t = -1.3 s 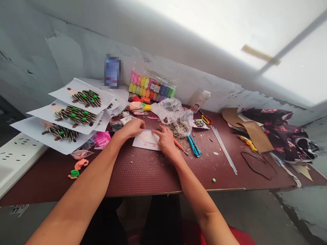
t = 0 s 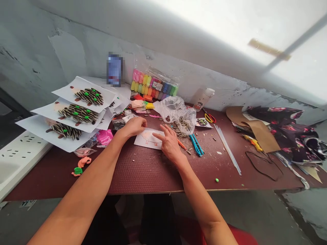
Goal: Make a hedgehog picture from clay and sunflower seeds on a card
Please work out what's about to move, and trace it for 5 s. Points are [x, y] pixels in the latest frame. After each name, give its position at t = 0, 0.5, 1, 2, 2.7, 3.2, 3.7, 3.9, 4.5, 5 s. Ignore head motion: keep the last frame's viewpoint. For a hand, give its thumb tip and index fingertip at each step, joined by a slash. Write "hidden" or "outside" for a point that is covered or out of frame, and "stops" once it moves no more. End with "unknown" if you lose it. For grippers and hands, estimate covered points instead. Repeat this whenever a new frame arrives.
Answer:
small bag of white clay: [128, 118] [128, 118] [128, 118] [128, 118] [128, 118] [134, 119] [133, 118] [133, 117] [140, 117] [148, 120]
left hand: [142, 128]/[145, 128] [142, 129]/[145, 129] [142, 128]/[145, 127] [138, 125]/[142, 125] [137, 125]/[141, 126] [130, 116]/[135, 114] [129, 120]/[135, 114] [130, 120]/[134, 113] [131, 114]/[139, 111] [137, 121]/[142, 119]
right hand: [161, 140]/[151, 136] [157, 143]/[146, 141] [164, 139]/[154, 132] [165, 143]/[155, 139] [165, 142]/[155, 135] [165, 132]/[158, 126] [158, 129]/[153, 129] stops

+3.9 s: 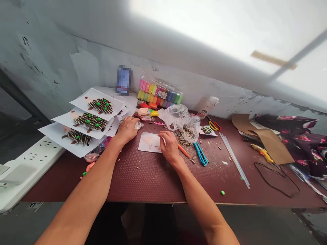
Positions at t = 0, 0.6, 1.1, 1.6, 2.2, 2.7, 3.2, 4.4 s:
small bag of white clay: [138, 125] [145, 125] [152, 128] stops
small bag of green clay: [147, 112] [147, 112] [147, 112] [148, 112] [147, 107] [156, 119] [162, 121] [162, 121]
left hand: [135, 128]/[140, 121] [136, 121]/[144, 119] [142, 128]/[146, 127] [152, 121]/[152, 121] [142, 107]/[144, 107] [140, 122]/[144, 118] [140, 120]/[145, 119] [153, 125]/[154, 123]

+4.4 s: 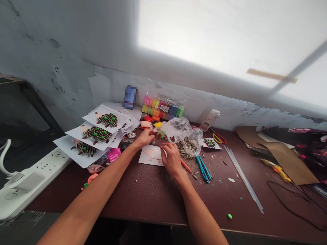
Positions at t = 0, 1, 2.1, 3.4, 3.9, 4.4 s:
small clear bag of brown clay: [155, 134] [159, 138] [159, 146] stops
left hand: [154, 137]/[155, 135] [157, 140]/[156, 139] [159, 146]/[156, 145] [158, 148]/[159, 143] [164, 147]/[159, 149] [159, 151]/[163, 137]
right hand: [162, 149]/[157, 150] [168, 141]/[165, 141] [162, 145]/[160, 146] [160, 147]/[159, 148] [160, 146]/[162, 148] [162, 144]/[165, 147]

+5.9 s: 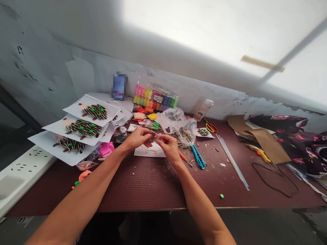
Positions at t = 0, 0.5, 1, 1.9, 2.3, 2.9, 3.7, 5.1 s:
small clear bag of brown clay: [154, 135] [154, 134] [154, 134] [155, 134] [149, 132] [139, 133] [137, 128] [137, 129]
small brown clay piece: hidden hidden hidden hidden [161, 135] [157, 139] [147, 148] [147, 150]
left hand: [159, 136]/[154, 138] [158, 136]/[155, 136] [158, 136]/[154, 138] [160, 139]/[159, 136] [155, 134]/[153, 131] [149, 123]/[146, 130] [136, 138]/[139, 135] [135, 139]/[140, 135]
right hand: [155, 139]/[155, 138] [157, 138]/[156, 139] [156, 139]/[155, 139] [158, 138]/[155, 140] [161, 135]/[158, 136] [156, 138]/[156, 137] [149, 149]/[145, 149] [150, 151]/[145, 150]

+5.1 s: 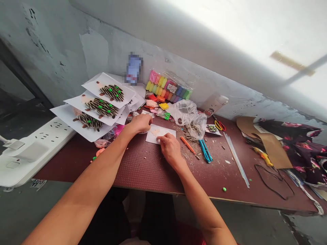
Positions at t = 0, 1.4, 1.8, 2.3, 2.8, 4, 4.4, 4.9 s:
right hand: [160, 140]/[155, 138] [169, 136]/[169, 134] [169, 138]/[167, 137] [168, 141]/[166, 142] [166, 142]/[166, 142] [166, 143]/[164, 144] [170, 146]/[166, 142] [170, 146]/[164, 142]

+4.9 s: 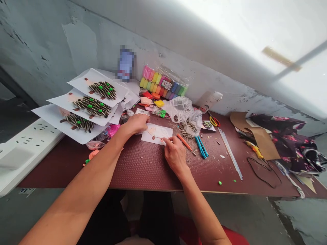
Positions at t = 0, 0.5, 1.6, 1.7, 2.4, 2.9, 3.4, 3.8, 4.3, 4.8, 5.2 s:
right hand: [167, 144]/[160, 140] [159, 140]/[153, 138] [160, 141]/[153, 139] [158, 140]/[152, 139] [161, 138]/[159, 140] [165, 140]/[160, 142] [165, 146]/[159, 142] [165, 148]/[160, 141] [165, 150]/[159, 142] [165, 148]/[159, 143] [167, 150]/[160, 141]

